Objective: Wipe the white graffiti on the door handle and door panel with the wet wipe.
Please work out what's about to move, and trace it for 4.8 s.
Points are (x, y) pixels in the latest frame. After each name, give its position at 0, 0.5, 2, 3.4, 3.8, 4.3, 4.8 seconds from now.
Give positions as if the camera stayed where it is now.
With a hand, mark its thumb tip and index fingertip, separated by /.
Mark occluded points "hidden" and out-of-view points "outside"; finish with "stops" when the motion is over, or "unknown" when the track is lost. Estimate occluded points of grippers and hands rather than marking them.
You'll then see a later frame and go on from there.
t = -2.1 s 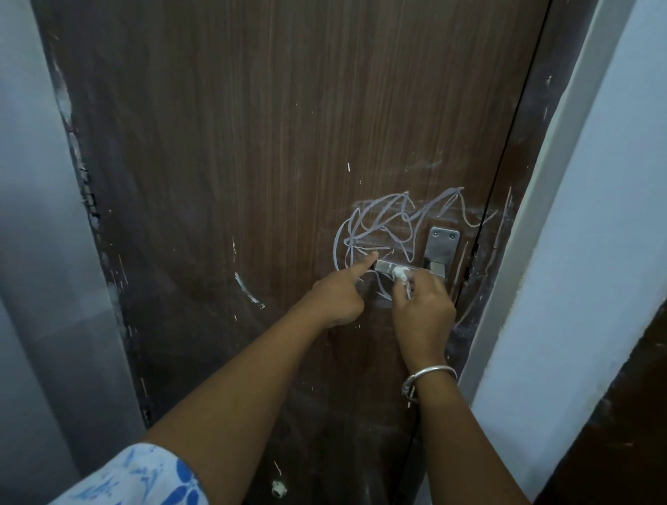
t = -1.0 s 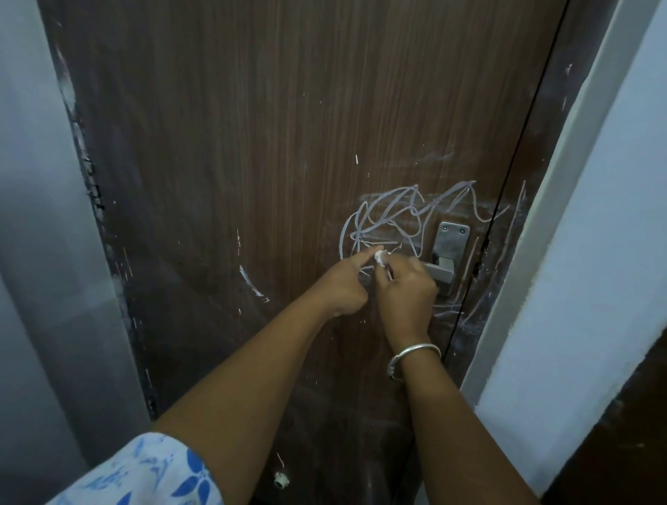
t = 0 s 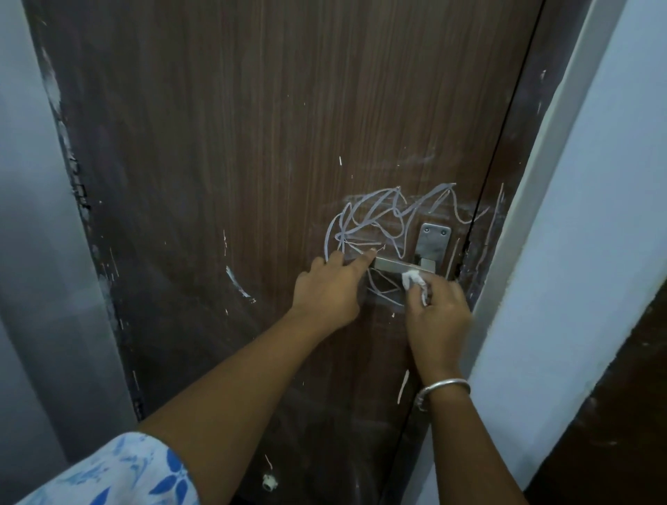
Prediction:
crumpled white wet wipe: (415, 282) (425, 260) (458, 262) (413, 235) (420, 222) (356, 198) (359, 158)
left hand: (353, 293)/(369, 241) (356, 301)/(375, 240) (350, 294)/(378, 237) (349, 303)/(376, 240) (349, 305)/(375, 240) (330, 259)/(330, 197) (313, 241)/(318, 177)
right hand: (415, 284)/(420, 274) (438, 270)/(429, 252) (454, 269)/(459, 261) (421, 239)/(421, 234) (430, 234)/(428, 226) (362, 231)/(352, 211) (361, 211)/(353, 175)

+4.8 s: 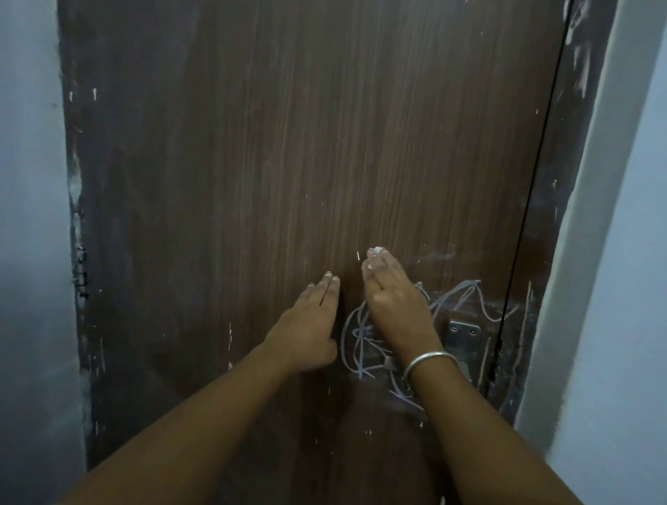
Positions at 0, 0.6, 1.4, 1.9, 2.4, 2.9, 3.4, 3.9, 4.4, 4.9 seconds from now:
crumpled white wet wipe: (377, 253) (419, 256) (506, 272) (541, 276) (532, 291) (522, 318) (521, 317) (521, 316) (511, 363) (505, 399)
left hand: (331, 341)/(336, 273) (359, 339)/(364, 269) (398, 355)/(418, 275) (427, 378)/(448, 339) (416, 382)/(432, 363) (409, 393)/(431, 366) (403, 396)/(433, 354) (400, 394)/(434, 350) (397, 401)/(435, 353) (397, 416)/(433, 355)
right hand: (381, 306)/(372, 270) (374, 309)/(400, 249) (430, 308)/(489, 258) (512, 302)/(507, 299) (481, 342)/(516, 295) (480, 373)/(521, 317) (482, 372)/(514, 318) (484, 372)/(514, 317) (470, 417)/(506, 362) (463, 451)/(500, 397)

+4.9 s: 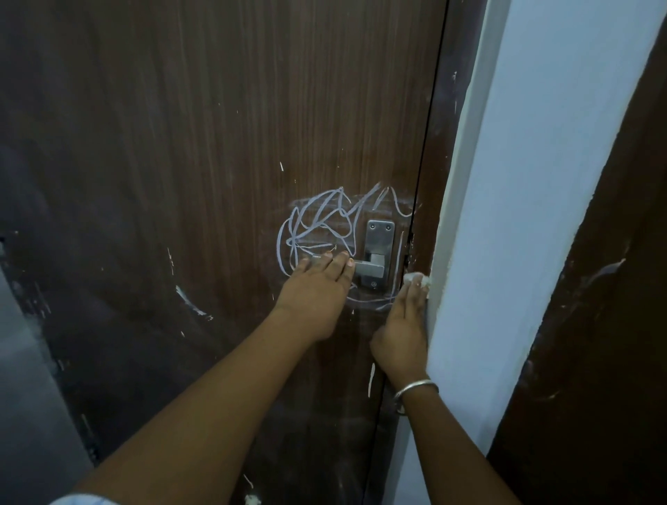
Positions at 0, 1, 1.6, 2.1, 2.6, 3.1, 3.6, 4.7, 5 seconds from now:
crumpled white wet wipe: (417, 281) (420, 188) (396, 187) (379, 190) (362, 190) (345, 183) (300, 190) (282, 207) (326, 200)
left hand: (324, 303)/(353, 250) (335, 314)/(356, 249) (306, 278)/(310, 213) (295, 277)/(295, 208) (271, 280)/(272, 210) (265, 278)/(267, 209) (258, 281)/(257, 212) stops
right hand: (384, 326)/(412, 280) (398, 238)/(414, 184) (370, 235)/(382, 182) (342, 242)/(361, 186) (325, 233)/(345, 187) (310, 230)/(330, 180) (283, 246)/(285, 191) (266, 253)/(267, 207) (283, 247)/(312, 199)

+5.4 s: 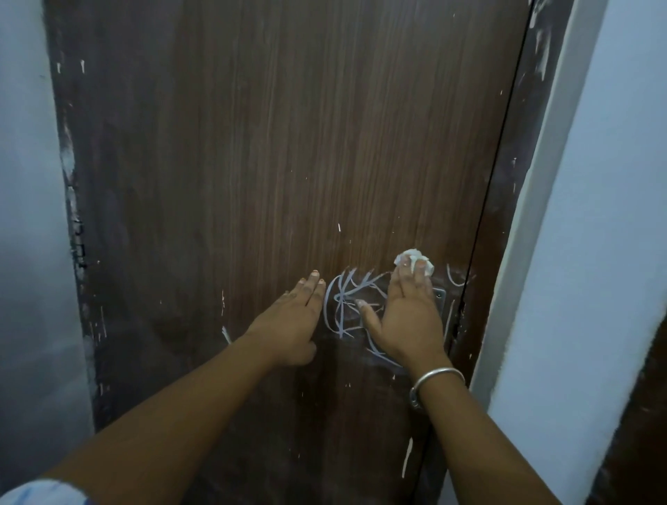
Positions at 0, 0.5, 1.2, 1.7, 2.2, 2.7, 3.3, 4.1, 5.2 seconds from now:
crumpled white wet wipe: (415, 261) (459, 264) (465, 282) (461, 287) (461, 300) (453, 330) (442, 364) (440, 386) (451, 395)
left hand: (313, 340)/(325, 272) (336, 344)/(350, 279) (353, 352)/(372, 287) (355, 357)/(373, 292) (362, 367)/(386, 302) (388, 365)/(408, 316) (381, 376)/(406, 318) (378, 380)/(406, 318) (381, 386)/(407, 318)
right hand: (362, 299)/(399, 258) (439, 304)/(449, 259) (445, 329)/(454, 277) (440, 327)/(452, 277) (427, 338)/(454, 287) (417, 368)/(454, 317) (419, 403)/(445, 356) (422, 419)/(437, 376) (424, 435)/(446, 387)

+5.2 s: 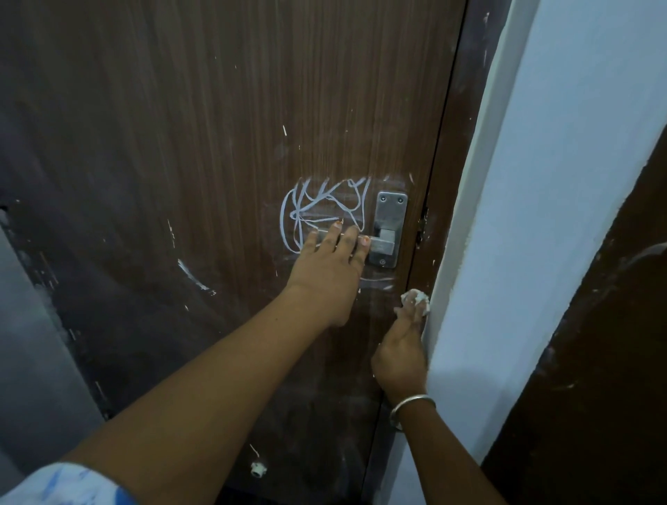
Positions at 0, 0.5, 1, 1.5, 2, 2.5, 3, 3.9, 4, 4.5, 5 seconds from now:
crumpled white wet wipe: (415, 301) (413, 276) (383, 272) (375, 272) (401, 272) (402, 274) (392, 279) (359, 288) (368, 279) (335, 274) (336, 276)
left hand: (342, 298)/(366, 227) (342, 301)/(368, 228) (346, 305)/(367, 230) (345, 305)/(368, 230) (347, 308)/(368, 230) (344, 315)/(368, 250) (331, 318)/(344, 266) (312, 322)/(315, 264) (310, 325)/(313, 266) (293, 308)/(303, 251) (288, 307)/(305, 250)
right hand: (390, 339)/(410, 294) (386, 309)/(404, 270) (376, 269)/(397, 272) (374, 268)/(394, 273) (394, 276)/(404, 271) (401, 289)/(400, 280) (389, 293)/(390, 286) (361, 299)/(362, 295) (367, 290)/(367, 285) (345, 291)/(342, 284) (350, 297)/(345, 289)

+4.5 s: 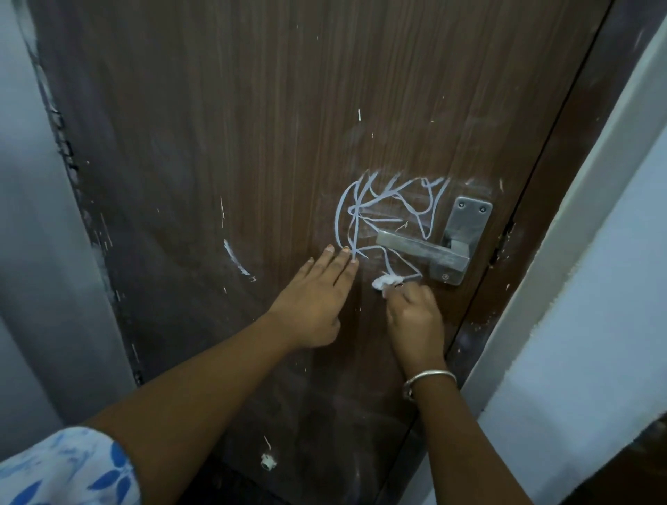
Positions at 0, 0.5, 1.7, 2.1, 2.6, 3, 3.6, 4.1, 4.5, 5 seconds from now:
crumpled white wet wipe: (387, 282) (387, 284) (449, 184) (408, 183) (383, 181) (383, 159) (333, 194) (346, 179) (342, 187) (354, 184)
left hand: (336, 312)/(357, 251) (332, 310)/(360, 251) (338, 266)/(356, 194) (334, 264)/(350, 194) (321, 261)/(332, 189) (311, 260)/(320, 190) (308, 259)/(315, 189) (306, 259)/(316, 191) (298, 253)/(317, 191) (294, 244)/(309, 188)
right hand: (395, 302)/(393, 294) (400, 310)/(396, 301) (474, 182)/(464, 194) (433, 198)/(428, 202) (402, 181)/(398, 191) (399, 166)/(396, 174) (352, 193)/(348, 194) (343, 201)/(344, 203) (323, 227)/(327, 200) (315, 236)/(339, 186)

